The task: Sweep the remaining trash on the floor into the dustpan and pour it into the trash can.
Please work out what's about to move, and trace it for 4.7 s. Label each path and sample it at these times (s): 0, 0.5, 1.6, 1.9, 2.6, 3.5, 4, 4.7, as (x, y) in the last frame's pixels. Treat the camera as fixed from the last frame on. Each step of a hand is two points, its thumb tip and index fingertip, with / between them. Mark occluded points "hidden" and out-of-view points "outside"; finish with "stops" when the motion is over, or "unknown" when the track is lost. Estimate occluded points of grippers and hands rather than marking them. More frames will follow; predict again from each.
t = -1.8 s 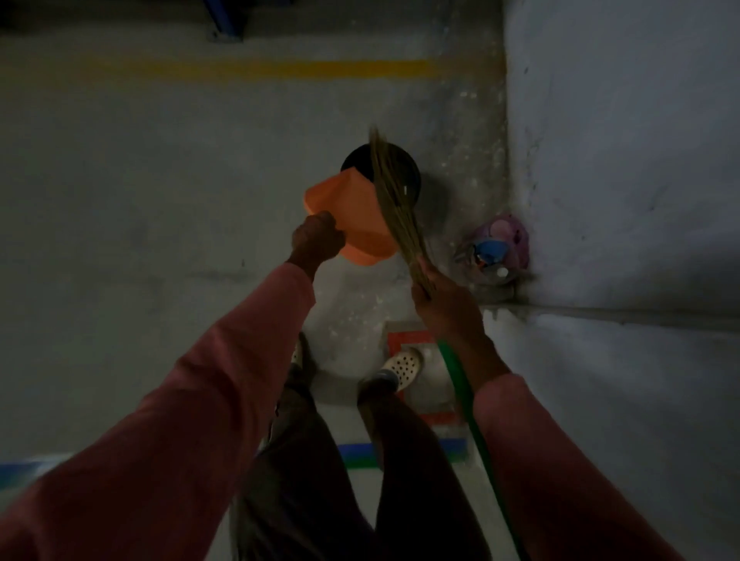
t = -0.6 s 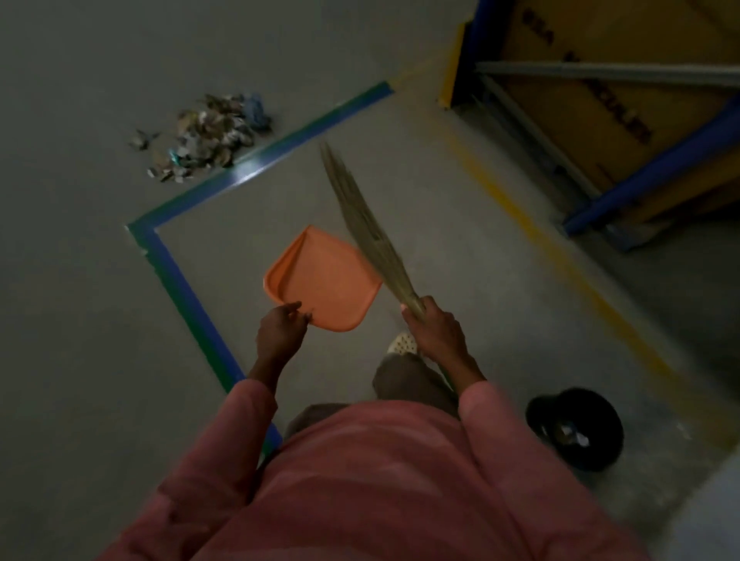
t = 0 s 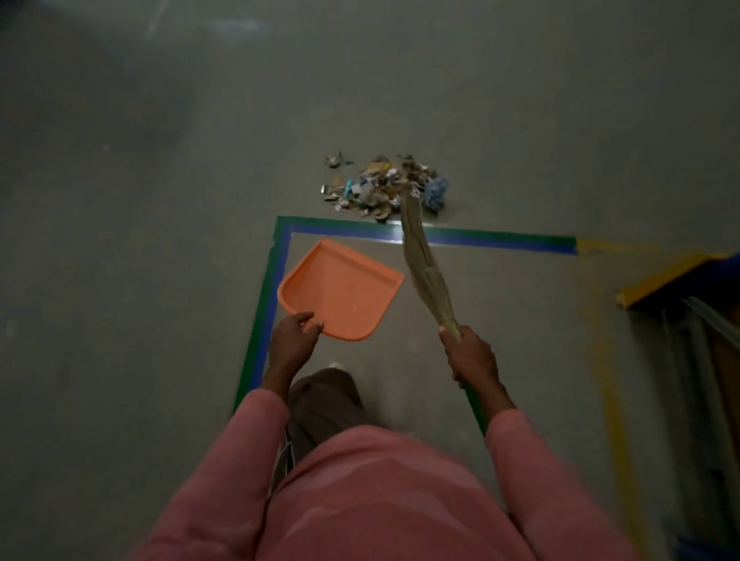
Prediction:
orange dustpan: (340, 290) (328, 200) (395, 177) (402, 210) (401, 207) (406, 200) (406, 200) (405, 185)
grass broom with green handle: (443, 312) (418, 204) (449, 139) (457, 176) (442, 204) (437, 200) (445, 186) (439, 182)
crumpled blue plastic bag: (435, 193) (435, 193) (435, 193) (435, 193) (417, 201) (410, 215) (419, 203) (411, 200)
left hand: (322, 325)/(312, 317) (313, 222)/(306, 222) (388, 187)/(382, 190) (395, 218)/(390, 220) (394, 217)/(392, 216) (400, 210)/(397, 208) (398, 212)/(396, 210) (401, 197)/(398, 195)
right hand: (442, 327)/(449, 341) (415, 211)/(432, 205) (452, 150)/(448, 142) (457, 182)/(458, 173) (444, 209)/(445, 201) (441, 211)/(441, 198) (447, 196)/(449, 183) (445, 196)/(446, 182)

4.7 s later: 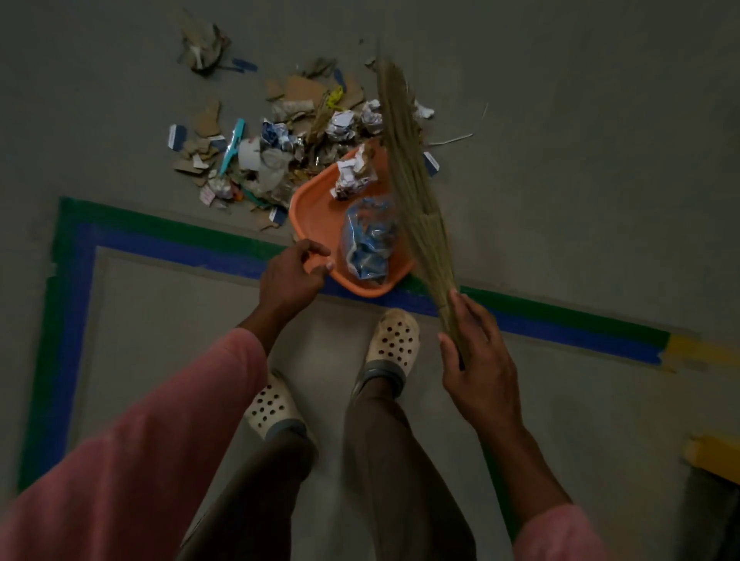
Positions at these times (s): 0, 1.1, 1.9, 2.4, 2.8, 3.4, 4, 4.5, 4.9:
orange dustpan: (350, 226) (353, 234) (366, 231) (390, 217) (369, 292) hidden hidden hidden hidden
grass broom with green handle: (439, 278) (436, 284) (408, 277) (424, 302) (454, 541) hidden hidden hidden hidden
crumpled blue plastic bag: (369, 239) (370, 253) (373, 245) (377, 238) (328, 355) hidden hidden hidden hidden
crumpled white paper: (353, 174) (345, 203) (355, 194) (355, 171) (246, 168) hidden hidden hidden hidden
left hand: (330, 264)/(326, 253) (335, 270)/(330, 263) (347, 265)/(342, 259) (353, 262)/(348, 253) (263, 410)/(260, 381) unknown
right hand: (444, 336)/(458, 292) (441, 334)/(451, 293) (408, 306)/(418, 270) (419, 362)/(440, 313) outside unknown

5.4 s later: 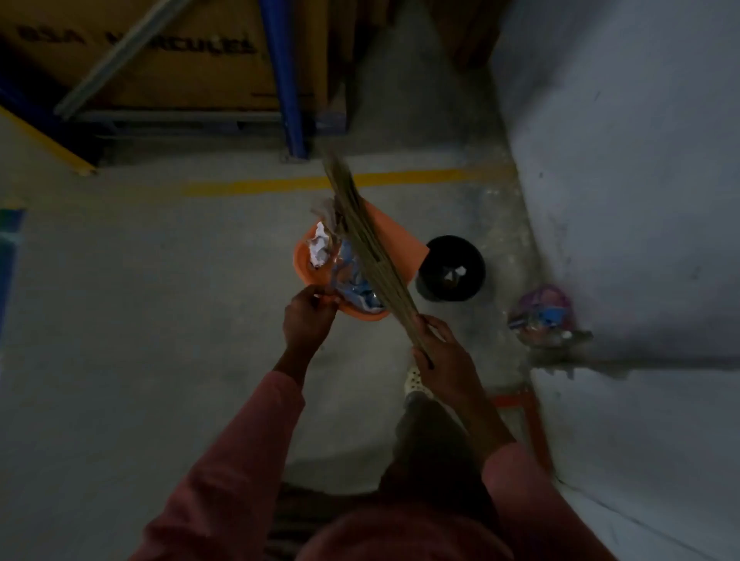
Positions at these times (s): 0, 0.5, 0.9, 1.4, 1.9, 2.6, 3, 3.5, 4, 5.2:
orange dustpan: (358, 259) (455, 274) (460, 280) (463, 274) (462, 290) (464, 288) (460, 292) (452, 280) (440, 282) outside
grass broom with green handle: (405, 310) (496, 291) (503, 286) (515, 275) (517, 277) (503, 271) (503, 294) (492, 292) (491, 290) outside
crumpled blue plastic bag: (356, 279) (455, 276) (470, 272) (476, 262) (481, 259) (462, 254) (476, 264) hidden hidden hidden
crumpled white paper: (320, 245) (438, 261) (451, 261) hidden hidden hidden hidden hidden hidden hidden
left hand: (339, 299)/(332, 295) (448, 285)/(441, 283) (452, 276)/(447, 272) (453, 276)/(449, 278) (455, 296)/(446, 293) (460, 295)/(450, 294) (454, 301)/(441, 297) (447, 289)/(436, 283) (436, 301)/(424, 298) outside
right hand: (416, 348)/(415, 317) (501, 313)/(502, 294) (505, 302)/(507, 285) (515, 294)/(519, 274) (515, 294)/(519, 273) (505, 288)/(509, 268) (504, 311)/(506, 294) (496, 311)/(497, 291) (494, 308)/(493, 286) outside

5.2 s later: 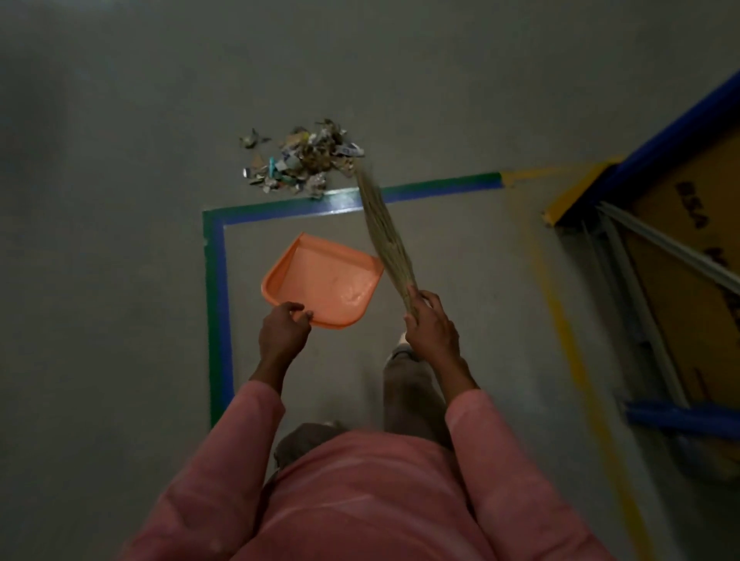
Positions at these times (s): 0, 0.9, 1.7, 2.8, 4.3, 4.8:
orange dustpan: (323, 281) (293, 101) (350, 140) (347, 166) (347, 157) (346, 165)
grass broom with green handle: (406, 285) (376, 82) (359, 74) (371, 121) (369, 147) (372, 132)
white label scrap with blue letters: (349, 150) (349, 150) (349, 150) (357, 168) (356, 151) (364, 171)
thin white strip: hidden hidden (349, 88) (359, 150) (368, 134) (372, 127)
bunch of brown cardboard and paper scraps: (318, 156) (318, 156) (318, 156) (336, 156) (339, 169) (346, 172)
left hand: (310, 313)/(301, 309) (295, 122)/(287, 128) (362, 150)/(357, 155) (353, 175)/(350, 176) (352, 167)/(349, 169) (356, 175)/(352, 176)
right hand: (408, 316)/(412, 288) (385, 100)/(380, 83) (372, 81)/(361, 73) (384, 127)/(372, 121) (388, 148)/(374, 144) (389, 136)/(376, 129)

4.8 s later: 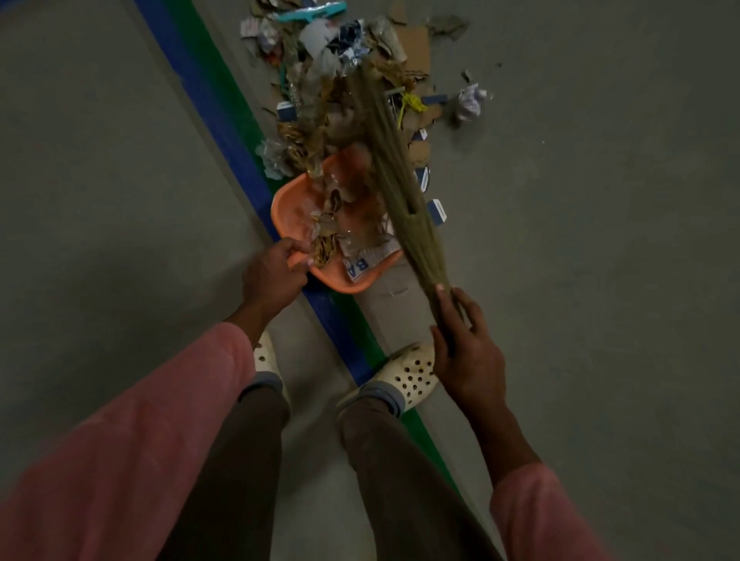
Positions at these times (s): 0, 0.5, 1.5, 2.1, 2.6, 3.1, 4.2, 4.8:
orange dustpan: (338, 221) (351, 207) hidden hidden hidden hidden hidden outside
grass broom with green handle: (432, 275) (411, 270) hidden hidden hidden hidden hidden outside
white label scrap with blue letters: (370, 259) (417, 217) hidden hidden hidden hidden hidden outside
thin white strip: (463, 262) (480, 275) hidden hidden hidden hidden hidden hidden
bunch of brown cardboard and paper scraps: (347, 220) (347, 202) (479, 177) hidden hidden hidden outside outside
left hand: (311, 261)/(309, 251) (316, 249)/(313, 236) unknown
right hand: (432, 330)/(442, 288) (415, 328)/(420, 279) unknown

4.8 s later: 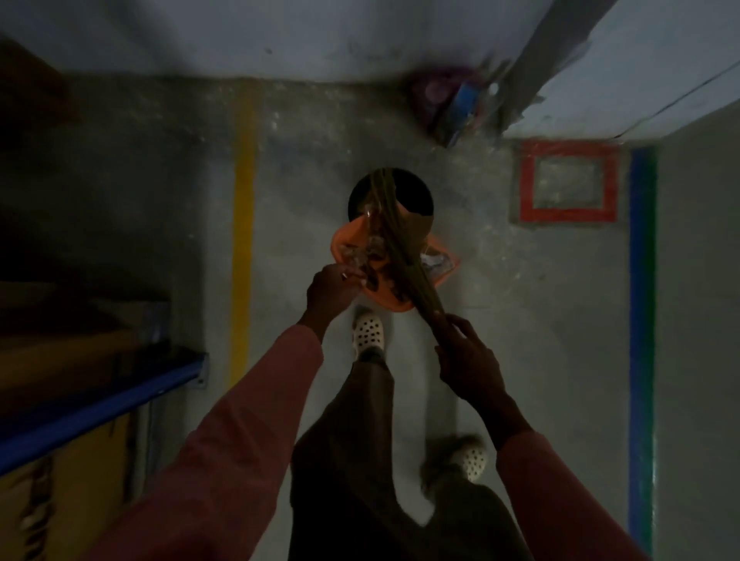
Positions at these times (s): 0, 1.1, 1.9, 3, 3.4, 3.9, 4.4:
orange dustpan: (390, 259) (365, 236) (419, 307) (400, 284) (398, 282) (450, 303) (454, 340)
grass broom with green handle: (427, 301) (422, 243) (481, 291) (462, 296) (435, 305) (470, 360) (515, 444)
thin white strip: hidden hidden (448, 251) (448, 251) (418, 271) (459, 290) (464, 350)
bunch of brown cardboard and paper scraps: (382, 249) (384, 207) stops
left hand: (366, 283)/(364, 282) (347, 239)/(341, 240) (398, 319)/(390, 320) (385, 304)/(382, 301) (384, 303)/(381, 299) (428, 329)/(424, 323) (419, 371)/(413, 361)
right hand: (437, 353)/(435, 311) (424, 270)/(427, 242) (475, 317)/(484, 290) (461, 321)/(462, 297) (440, 332)/(435, 305) (476, 412)/(478, 374) (515, 521)/(519, 457)

